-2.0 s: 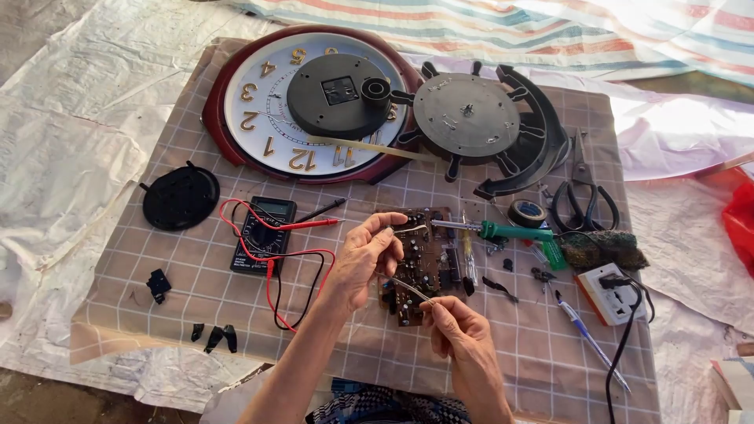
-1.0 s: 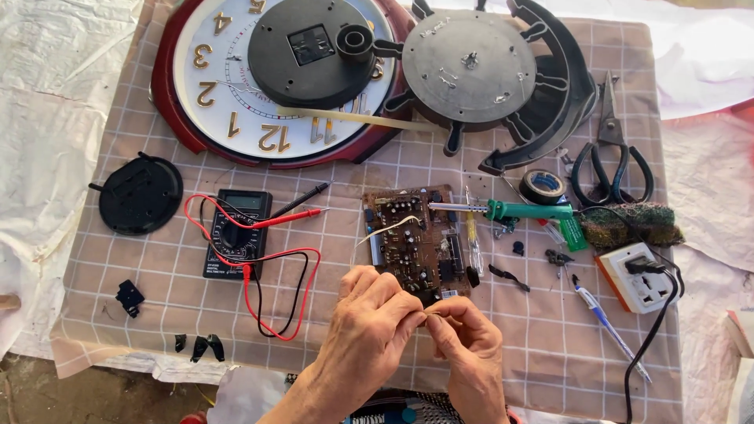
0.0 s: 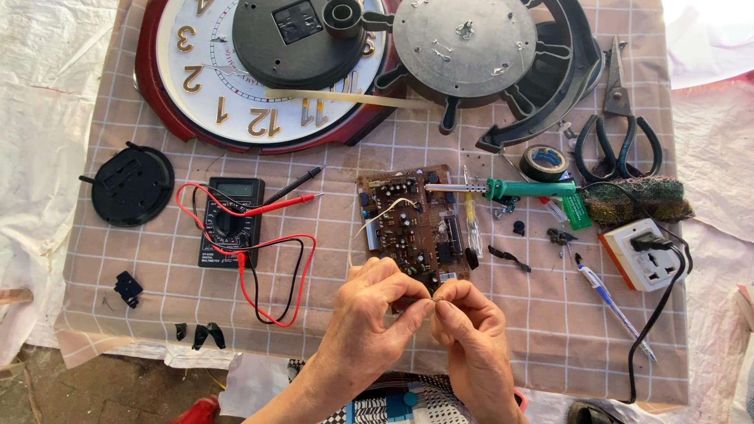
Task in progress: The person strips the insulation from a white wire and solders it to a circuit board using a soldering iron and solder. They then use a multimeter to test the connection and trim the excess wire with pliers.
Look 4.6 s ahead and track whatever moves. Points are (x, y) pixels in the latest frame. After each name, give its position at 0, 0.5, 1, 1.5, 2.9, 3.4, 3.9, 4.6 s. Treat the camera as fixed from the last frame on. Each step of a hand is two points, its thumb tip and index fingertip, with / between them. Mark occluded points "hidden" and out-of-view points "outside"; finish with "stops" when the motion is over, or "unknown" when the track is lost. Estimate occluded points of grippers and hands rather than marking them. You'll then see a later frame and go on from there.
left hand: (430, 302)/(424, 308) (433, 297)/(426, 309) (426, 299)/(418, 314) (422, 296)/(416, 313) (423, 298)/(417, 309) (419, 303)/(415, 317) (418, 313)/(412, 325) (415, 316)/(405, 326)
right hand: (440, 305)/(440, 305) (439, 303)/(439, 302) (436, 303)/(439, 305) (468, 286)/(460, 282) (430, 301)/(428, 311) (438, 302)/(433, 305) (436, 308)/(432, 307) (429, 305)/(420, 314)

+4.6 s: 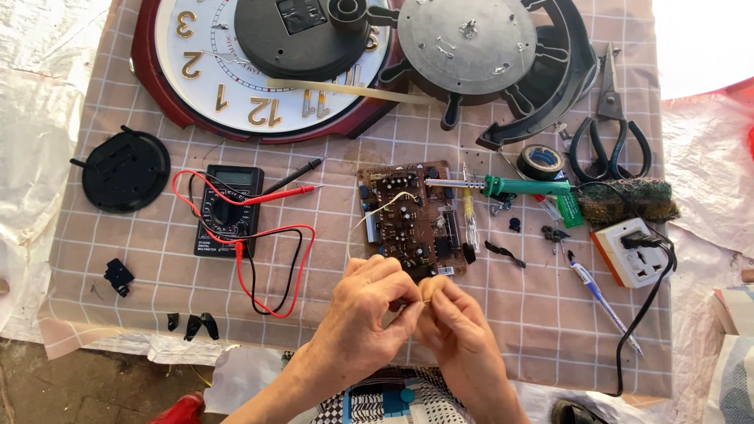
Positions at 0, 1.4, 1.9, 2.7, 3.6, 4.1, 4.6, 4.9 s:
white ribbon wire: (364, 218) (359, 216) (364, 202) (373, 195) stops
left hand: (419, 304)/(410, 313) (407, 284)/(401, 290) (392, 260)/(390, 260) (399, 243)/(395, 251) (396, 244)/(395, 253) (398, 244)/(396, 255) (394, 242)/(396, 255) (387, 242)/(393, 255)
right hand: (432, 294)/(423, 303) (451, 289)/(451, 276) (518, 278)/(515, 272) (510, 278)/(509, 269) (461, 281)/(443, 262) stops

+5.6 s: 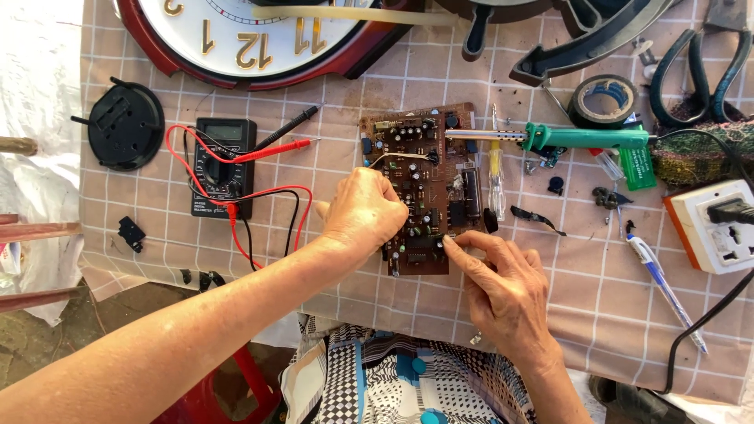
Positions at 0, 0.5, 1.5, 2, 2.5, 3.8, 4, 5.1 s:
white ribbon wire: (377, 161) (374, 166) (385, 158) (358, 181) (335, 250) (321, 255) (314, 254) (349, 177)
left hand: (379, 218)/(396, 222) (388, 220)/(394, 218) (399, 201)/(390, 209) (353, 225)/(349, 209) (327, 261)/(315, 251) (319, 264)/(311, 252) (309, 266)/(303, 255) (381, 226)/(375, 218)
right hand: (473, 264)/(446, 241) (469, 267)/(439, 247) (471, 275)/(441, 247) (464, 278)/(441, 251) (465, 285)/(441, 264) (457, 287)/(431, 268) (457, 285)/(436, 263) (453, 239)/(417, 212)

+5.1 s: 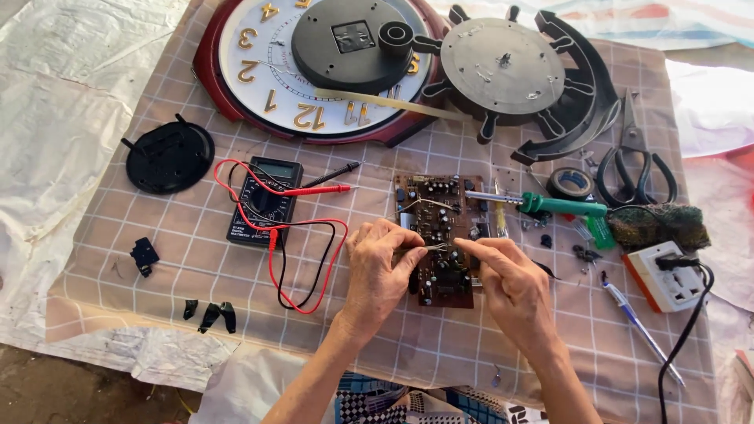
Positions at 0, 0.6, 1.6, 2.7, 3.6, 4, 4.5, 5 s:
white ribbon wire: (404, 210) (409, 206) (426, 195) (412, 196) (413, 189) (464, 198) (461, 168) (505, 223)
left hand: (426, 253)/(423, 246) (431, 248)/(429, 245) (438, 246)/(439, 245) (433, 229)/(430, 230) (437, 222)/(433, 222) (473, 247)/(479, 268) (486, 200)/(489, 207) (504, 210)/(501, 213)
right hand: (489, 266)/(463, 239) (482, 259)/(451, 240) (497, 239)/(465, 231) (514, 219)/(489, 222) (509, 220)/(486, 220) (539, 227)/(545, 203) (527, 211)/(520, 203) (483, 226)/(474, 209)

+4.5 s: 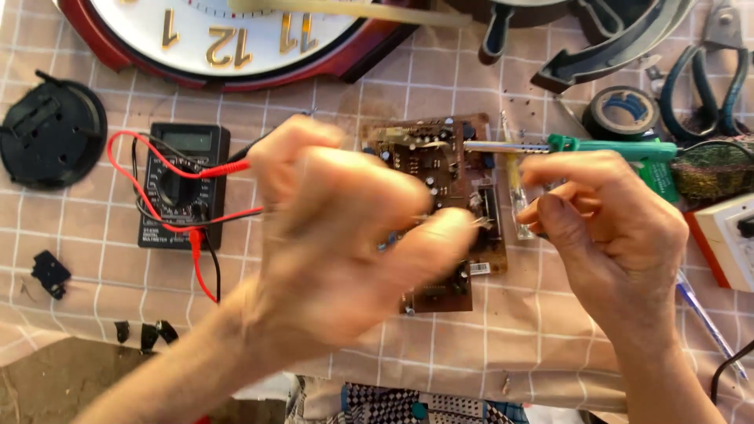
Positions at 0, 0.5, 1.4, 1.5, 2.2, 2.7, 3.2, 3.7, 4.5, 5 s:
white ribbon wire: (406, 147) (496, 251) (398, 158) (405, 158) (602, 215) (603, 192) (624, 148) (598, 158) (559, 149) (547, 157)
small black wire-end piece: hidden hidden hidden hidden (497, 289) (495, 289) (484, 282) (470, 273) (460, 306) (488, 347)
left hand: (457, 211)/(464, 224) (488, 249)/(485, 243) (482, 247)/(463, 274) (481, 246)/(463, 278) (459, 282)/(455, 283) (473, 280)/(465, 273) (470, 261)/(467, 264) (474, 284)/(473, 289) (453, 288)/(451, 290) (451, 317)/(455, 324)
right hand: (543, 193)/(532, 174) (459, 248)/(447, 206) (504, 284)/(512, 247) (499, 284)/(511, 249) (528, 258)/(517, 250) (532, 250)/(519, 248) (519, 246)/(513, 239) (517, 237)/(510, 227) (571, 221)/(539, 237) (578, 246)/(558, 262)

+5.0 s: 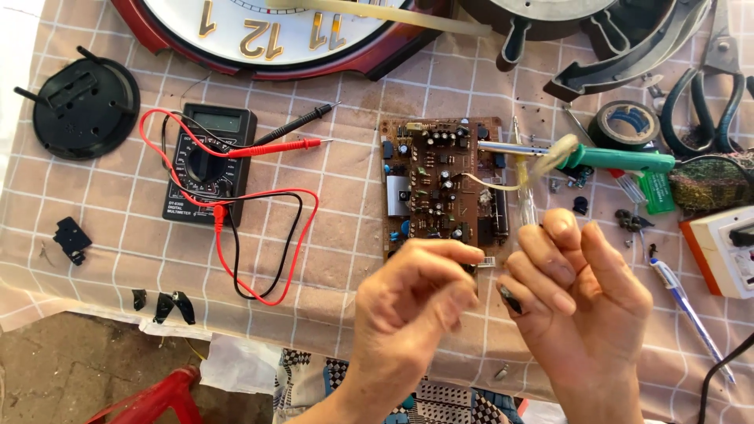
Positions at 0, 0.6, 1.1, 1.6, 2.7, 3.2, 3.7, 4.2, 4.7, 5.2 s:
white ribbon wire: (563, 147) (571, 201) (672, 193) (614, 164) (512, 268) (477, 172) (301, 208) (281, 224) (306, 336) (313, 352)
small black wire-end piece: (510, 299) (478, 306) (377, 275) hidden (347, 308) stops
small black wire-end piece: hidden hidden hidden hidden hidden (461, 291) (480, 314) (497, 316) (481, 299) (561, 274)
left hand: (469, 287)/(472, 294) (472, 315)/(470, 318) (371, 272)/(376, 263) (329, 248)/(331, 234) (506, 300)/(489, 231) (444, 245)/(431, 253) (467, 284)/(458, 292) (476, 299)/(466, 341) (464, 314)/(466, 325) (455, 322)/(465, 338)
right hand: (588, 228)/(569, 243) (538, 297)/(530, 257) (588, 287)/(580, 270) (581, 281)/(567, 258) outside/(587, 423) (581, 255)/(527, 245) (496, 312)/(486, 303) (499, 316)/(507, 325) (494, 305)/(489, 299) (568, 274)/(565, 313)

